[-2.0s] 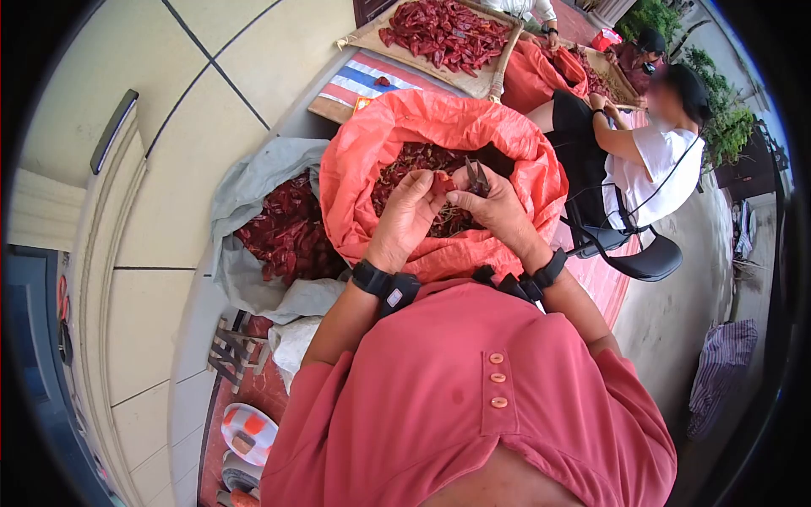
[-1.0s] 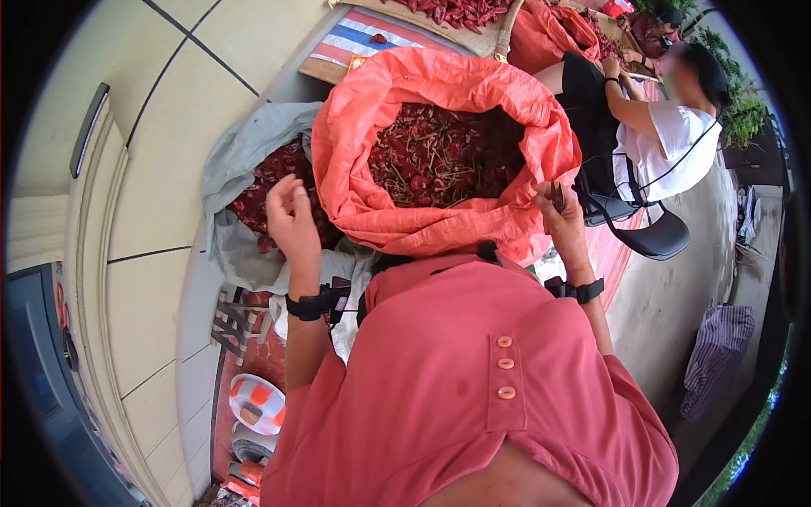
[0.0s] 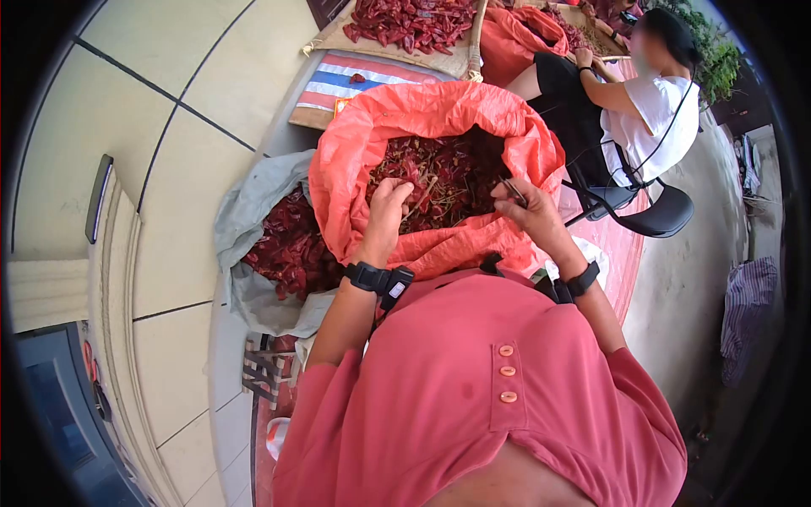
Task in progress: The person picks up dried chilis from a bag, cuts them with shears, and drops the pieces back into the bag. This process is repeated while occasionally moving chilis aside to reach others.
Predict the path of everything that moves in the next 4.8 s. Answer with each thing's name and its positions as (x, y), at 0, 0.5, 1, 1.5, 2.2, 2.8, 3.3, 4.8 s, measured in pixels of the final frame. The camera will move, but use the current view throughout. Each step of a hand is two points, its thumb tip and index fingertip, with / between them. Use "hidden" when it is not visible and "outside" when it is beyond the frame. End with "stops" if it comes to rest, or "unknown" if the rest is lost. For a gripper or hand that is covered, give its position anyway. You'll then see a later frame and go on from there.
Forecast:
small metal shears with blue handle: (516, 194) (482, 168) (499, 180) (486, 199) (476, 200) (477, 200) (492, 187) (583, 260)
dried red chilis with long pale stem: (404, 205) (434, 194) (450, 198) (446, 206) (448, 218) (444, 207) (438, 207) hidden
left hand: (408, 186)/(410, 185) (421, 206)/(420, 199) (443, 209)/(438, 194) (457, 210)/(456, 194) (452, 224)/(451, 233) (446, 207)/(438, 203) (445, 206)/(451, 208) (283, 250)/(292, 251)
right hand: (498, 199)/(495, 193) (461, 172)/(452, 171) (476, 188)/(470, 185) (463, 199)/(456, 191) (465, 202)/(456, 205) (456, 202)/(459, 194) (465, 200)/(465, 197) (574, 264)/(573, 255)

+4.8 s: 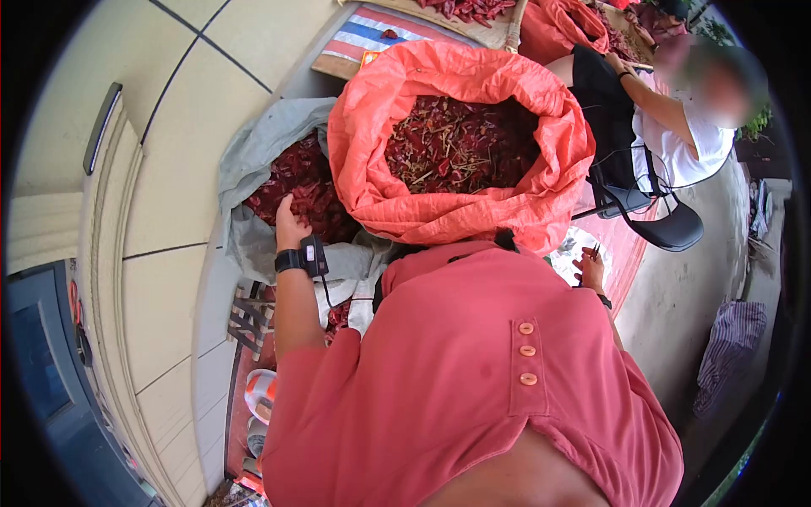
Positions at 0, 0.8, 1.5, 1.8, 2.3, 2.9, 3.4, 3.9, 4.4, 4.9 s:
small metal shears with blue handle: (593, 255) (564, 211) (497, 131) (496, 133) (504, 143) (494, 142) (494, 154) (606, 215) (584, 248) (579, 292)
dried red chili: hidden hidden (450, 142) (455, 148) (470, 155) (465, 170) (458, 183) hidden hidden hidden
left hand: (290, 194)/(299, 197) (440, 169)/(431, 164) (434, 135)/(440, 129) (446, 147)/(440, 147) (479, 162)/(481, 132) (471, 182)/(455, 187) (460, 197)/(445, 204) (304, 205)/(293, 192) (417, 151)/(425, 139) (407, 151)/(413, 146)
right hand: (584, 257)/(584, 248) (639, 384)/(636, 379) (466, 149)/(465, 124) (471, 150)/(470, 142) (479, 154)/(485, 151) (475, 153)/(477, 159) (483, 157)/(484, 162) (594, 207)/(596, 207) (575, 255)/(575, 246) (571, 298)/(574, 289)

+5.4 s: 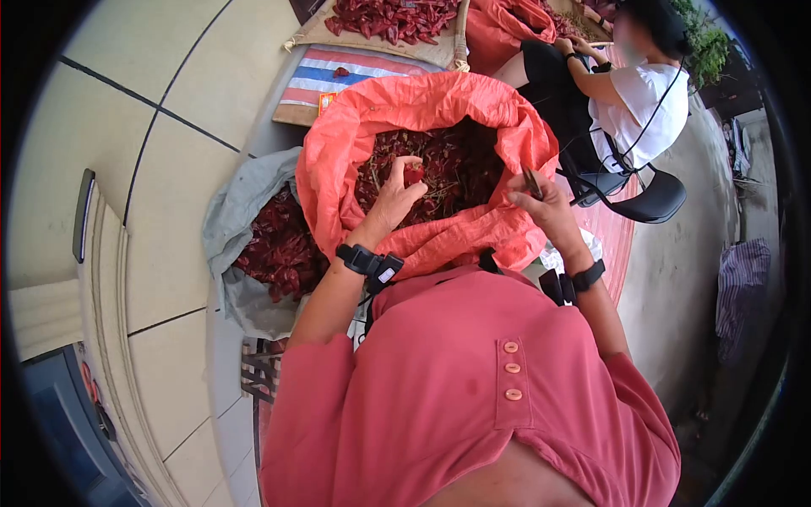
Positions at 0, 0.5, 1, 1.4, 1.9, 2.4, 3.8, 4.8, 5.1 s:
small metal shears with blue handle: (533, 185) (455, 151) (436, 201) (460, 173) (582, 203) (573, 255) (555, 327) (580, 228) (502, 172)
dried red chili: (413, 175) (425, 171) (422, 198) (434, 193) (299, 250) hidden hidden hidden hidden
broad dried red chilis: hidden hidden hidden hidden hidden hidden hidden (420, 188) (431, 170)
left hand: (419, 182)/(420, 164) (428, 182)/(420, 151) (442, 196)/(441, 203) (446, 207)/(438, 205) (308, 251)/(297, 239) (435, 190)/(445, 172) (496, 163)/(495, 140) (410, 184)/(412, 178) (417, 174)/(420, 162)
right hand: (513, 199)/(512, 190) (435, 166)/(430, 163) (436, 189)/(437, 187) (451, 178)/(444, 182) (563, 208)/(562, 204) (559, 255)/(560, 251) (541, 325)/(543, 322) (563, 231)/(561, 227) (479, 193)/(478, 174)

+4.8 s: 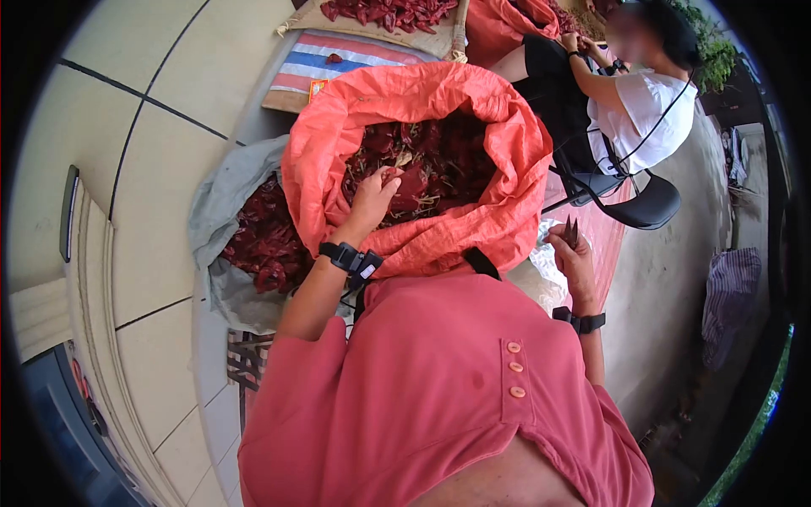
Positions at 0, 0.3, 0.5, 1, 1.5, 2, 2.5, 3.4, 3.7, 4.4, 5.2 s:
small metal shears with blue handle: (572, 234) (493, 177) (464, 170) (483, 169) (463, 180) (464, 181) (471, 174) (472, 181) (465, 204) (476, 191) (557, 243)
broad dried red chilis: (407, 185) (418, 169) (418, 170) (384, 191) (407, 180) (416, 181) (439, 194) (441, 204) (433, 218) (399, 223) hidden
left hand: (397, 181)/(399, 173) (403, 173)/(408, 161) (404, 176)/(409, 163) (374, 180)/(344, 129) (399, 167)/(389, 152) (410, 192)/(382, 134) (455, 193)/(443, 198) (438, 197)/(440, 204) (428, 191)/(440, 209) (388, 213)/(398, 221) (413, 210)/(412, 195)
right hand: (553, 237)/(551, 232) (467, 198)/(467, 177) (438, 188)/(442, 166) (449, 180)/(458, 168) (436, 196)/(437, 177) (444, 185)/(444, 175) (445, 187)/(445, 185) (449, 186)/(448, 188) (443, 199)/(442, 191) (468, 183)/(461, 188) (547, 247)/(548, 241)

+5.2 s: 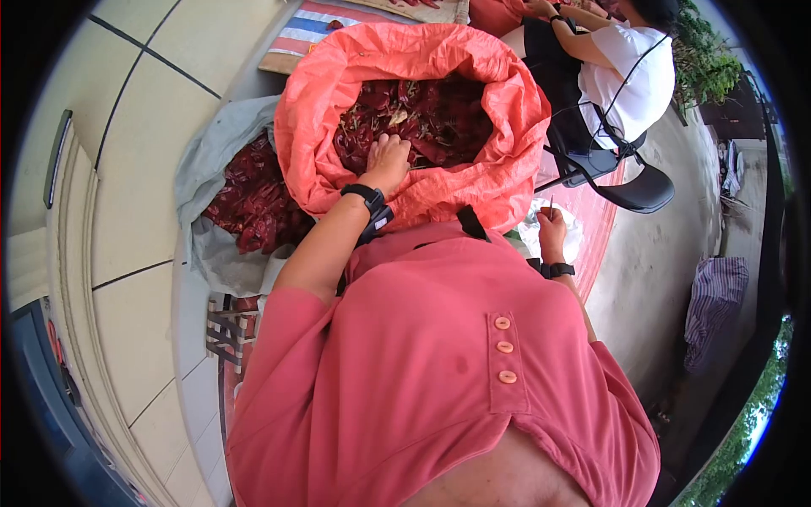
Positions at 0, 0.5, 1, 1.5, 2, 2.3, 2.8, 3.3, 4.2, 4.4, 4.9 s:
small metal shears with blue handle: (551, 212) (512, 146) (458, 136) (480, 124) (538, 121) (571, 187) (557, 205) (546, 147) (470, 135) (479, 130) (492, 116)
dried red chili: hidden (427, 136) (432, 137) (450, 140) (396, 173) (254, 188) hidden hidden hidden hidden hidden
large dried red chili: hidden hidden hidden hidden hidden hidden hidden (430, 115) (439, 135) (426, 132) (444, 100)
left hand: (406, 164)/(406, 149) (432, 144)/(416, 128) (440, 141)/(436, 144) (456, 151)/(452, 146) (397, 182)/(388, 176) (269, 184)/(253, 168) (436, 163)/(446, 154) (415, 111)/(422, 112) (445, 157)/(440, 107) (442, 145)/(437, 117) (445, 110)/(452, 88)
right hand: (541, 215)/(542, 209) (492, 152)/(489, 150) (439, 131)/(440, 128) (466, 120)/(454, 130) (519, 121)/(514, 126) (558, 183)/(559, 183) (548, 204)/(547, 198) (520, 156)/(522, 142) (453, 160)/(450, 113) (480, 138)/(467, 122) (480, 130)/(487, 118)

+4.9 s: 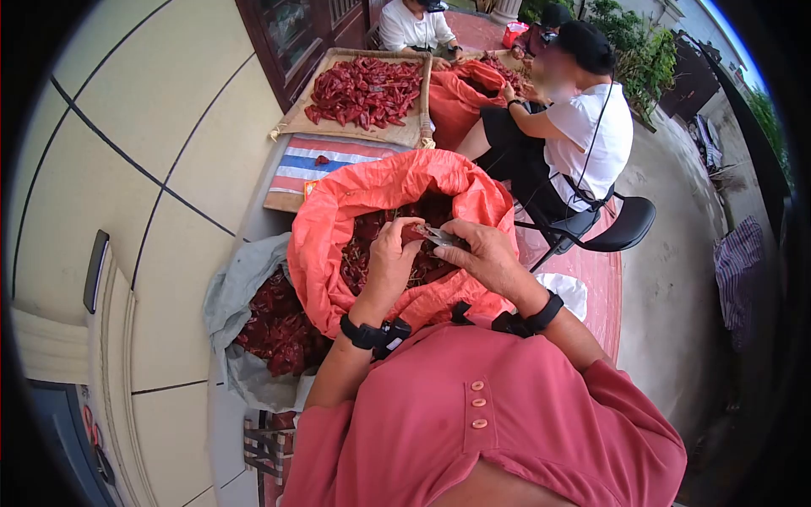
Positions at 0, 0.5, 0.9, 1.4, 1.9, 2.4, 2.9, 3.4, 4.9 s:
small metal shears with blue handle: (447, 238) (442, 241) (447, 244) (443, 248) (442, 260) (441, 260) (463, 276) (457, 247) hidden
large dried red chili: (413, 232) (408, 234) (411, 236) (420, 246) (416, 257) (419, 258) (424, 258) (408, 260) (426, 273)
left hand: (416, 240)/(416, 221) (407, 242)/(408, 225) (406, 243)/(411, 225) (421, 253)/(425, 239) (422, 266)/(417, 242) (412, 257)/(413, 252) (418, 253)/(425, 249) (399, 251)/(411, 253) (413, 277)/(427, 266)
right hand: (440, 252)/(445, 239) (441, 253)/(444, 239) (442, 254)/(446, 243) (437, 258)/(443, 246) (437, 272)/(443, 255) (432, 270)/(439, 255) (441, 259)/(440, 265) (445, 263)/(450, 250) (444, 276)/(436, 276)

